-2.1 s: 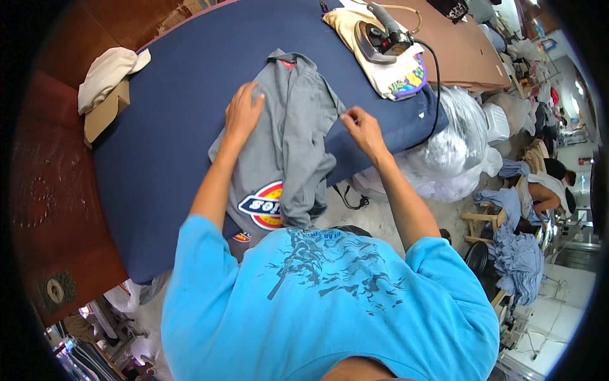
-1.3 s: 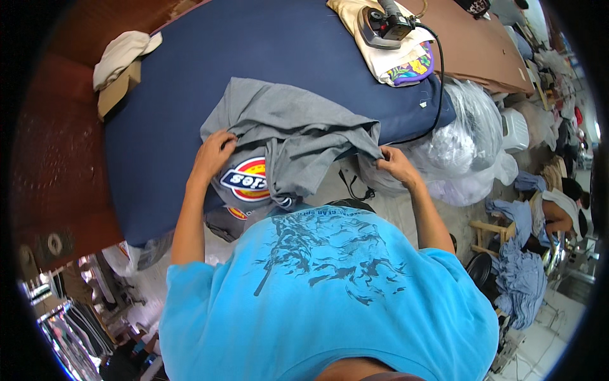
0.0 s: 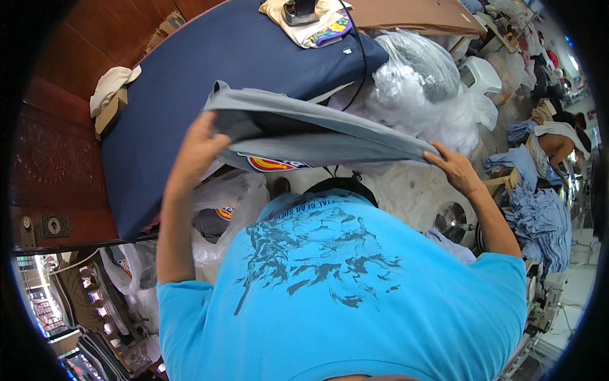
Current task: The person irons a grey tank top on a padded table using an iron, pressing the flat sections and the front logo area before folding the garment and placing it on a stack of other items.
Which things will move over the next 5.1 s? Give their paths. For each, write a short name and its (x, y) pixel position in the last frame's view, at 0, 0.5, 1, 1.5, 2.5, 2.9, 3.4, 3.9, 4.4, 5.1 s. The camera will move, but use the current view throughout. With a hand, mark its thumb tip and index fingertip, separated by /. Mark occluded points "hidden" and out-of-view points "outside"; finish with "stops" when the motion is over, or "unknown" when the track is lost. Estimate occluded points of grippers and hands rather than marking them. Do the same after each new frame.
grey Dickies tank top: (309, 131) (354, 148) (324, 139) (285, 139) (193, 79) (225, 105) stops
left hand: (227, 138)/(229, 108) (274, 120)/(281, 101) (234, 120)/(242, 99) (188, 168)/(189, 155) (111, 89)/(110, 90) (148, 101)/(148, 95) (160, 99)/(157, 92) (158, 134)/(155, 138) (195, 175)/(189, 183) (207, 175)/(207, 180)
right hand: (448, 163)/(425, 153) (454, 197)/(438, 184) (432, 165)/(430, 157) (397, 103)/(388, 97) outside (250, 26)/(254, 23) (243, 41)/(241, 32) (267, 50)/(278, 39) (295, 87)/(306, 89) (295, 80)/(301, 80)

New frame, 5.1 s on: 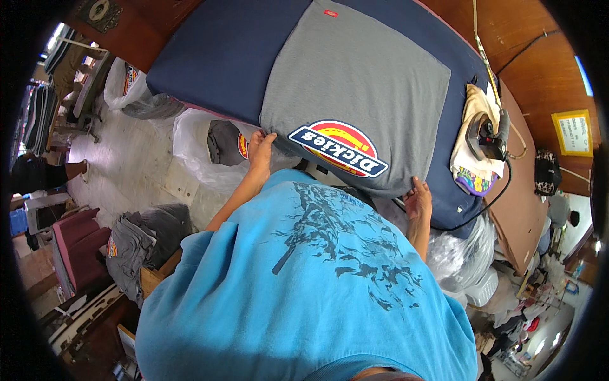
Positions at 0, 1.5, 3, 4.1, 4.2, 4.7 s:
grey Dickies tank top: (354, 103) (348, 104) (345, 111) (345, 111) (345, 111) (347, 102)
left hand: (273, 133)/(268, 133) (247, 116)/(227, 98) (260, 85)/(256, 66) (313, 30)/(309, 18) (304, 21)/(299, 10) (306, 11)/(300, 11)
right hand: (416, 175)/(417, 179) (427, 188)/(421, 180) (418, 158)/(433, 152) (419, 88)/(431, 80) (439, 85)/(452, 85) (450, 89)/(454, 97)

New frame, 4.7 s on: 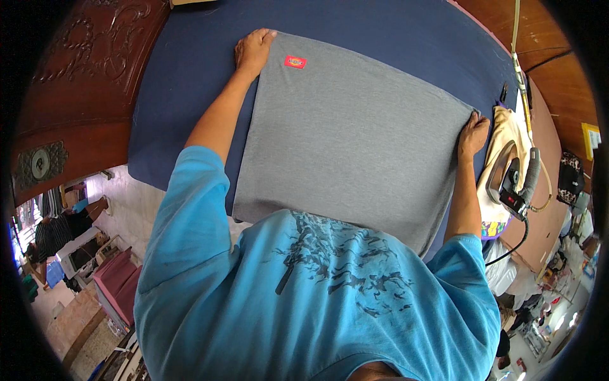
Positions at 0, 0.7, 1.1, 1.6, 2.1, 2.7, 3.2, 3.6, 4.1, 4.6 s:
steam iron: (513, 179) (513, 179) (511, 175) (443, 127) (309, 64) (296, 78) (343, 70) (409, 121) (450, 104) (451, 113)
left hand: (276, 34)/(269, 32) (303, 64)/(286, 39) (317, 68)/(295, 35) (278, 35)/(274, 31) (273, 23)/(274, 23) (252, 18)/(261, 15) (287, 21)/(293, 12) (312, 53)/(304, 33) (306, 51)/(299, 32) unknown
right hand: (474, 112)/(478, 119) (484, 119)/(498, 108) (525, 163)/(532, 163) (454, 112)/(463, 83) (284, 34)/(311, 26) (263, 64)/(290, 47) (323, 42)/(342, 32) (406, 103)/(424, 94) (451, 80)/(463, 67) (451, 96)/(460, 85)

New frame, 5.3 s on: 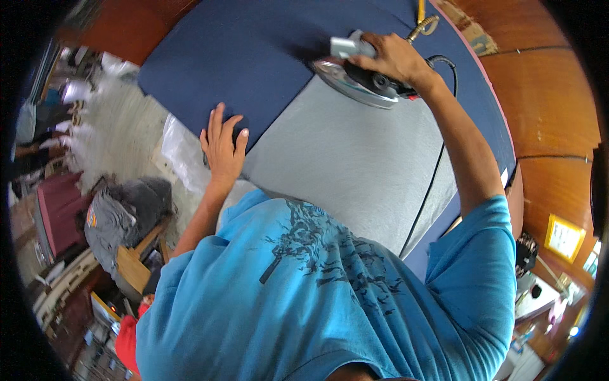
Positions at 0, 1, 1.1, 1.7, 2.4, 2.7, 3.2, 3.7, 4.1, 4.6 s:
grey Dickies tank top: (343, 152) (348, 179) (348, 188) (375, 165) stops
steam iron: (360, 78) (291, 144) (314, 164) (386, 243) (426, 236) (432, 231) (440, 184) (460, 158) (450, 153) (425, 205)
left hand: (246, 131)/(235, 117) (230, 161)/(230, 167) (231, 157)/(231, 162) (224, 151)/(226, 152) (228, 186)/(230, 179) (310, 110)/(313, 99) (399, 99)/(411, 80) unknown
right hand: (351, 59)/(364, 45) (279, 149)/(270, 129) (308, 159)/(304, 146) (393, 250)/(404, 232) (441, 228)/(445, 232) (449, 222)/(453, 225) (457, 165)/(462, 172) (468, 140)/(479, 140) (450, 142)/(459, 139) (428, 193)/(436, 200)

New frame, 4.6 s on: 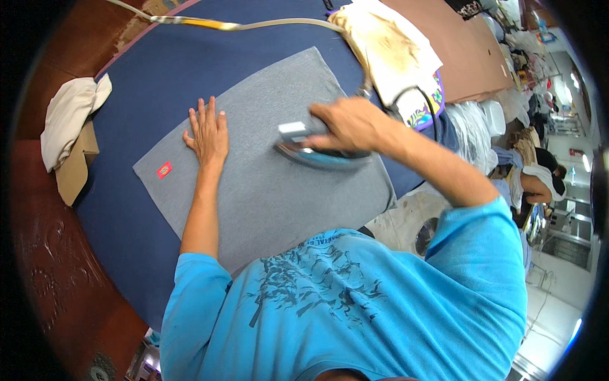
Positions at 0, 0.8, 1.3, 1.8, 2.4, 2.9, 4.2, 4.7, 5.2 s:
grey Dickies tank top: (271, 176) (271, 176) (271, 176) (275, 171) (270, 189) (283, 184) (299, 259) (223, 295) (241, 224)
steam iron: (322, 148) (371, 125) (375, 176) (347, 154) (375, 191) (433, 157) (410, 62) stops
left hand: (222, 115)/(213, 98) (325, 75)/(312, 48) (324, 74)/(311, 45) (367, 224)/(374, 218) (386, 218)/(388, 207) (325, 204)/(318, 196) unknown
right hand: (305, 146)/(324, 124) (369, 89)/(385, 94) (374, 160)/(386, 147) (329, 132)/(342, 116) (366, 196)/(367, 169) (432, 136)/(426, 112) (307, 202)/(292, 178) (539, 131)/(527, 88) (573, 146)/(576, 123)

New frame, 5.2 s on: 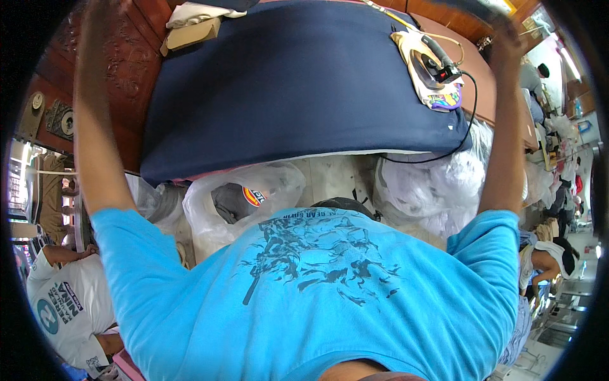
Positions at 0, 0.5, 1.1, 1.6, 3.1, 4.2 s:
grey Dickies tank top: (299, 86) (315, 93) (319, 109) (320, 102) (319, 103) (327, 102)
right hand: (488, 24)/(484, 15) (408, 122)/(409, 117) (408, 149)/(413, 146) (389, 91)/(394, 85) (358, 36)/(362, 33) (350, 41)/(352, 40)

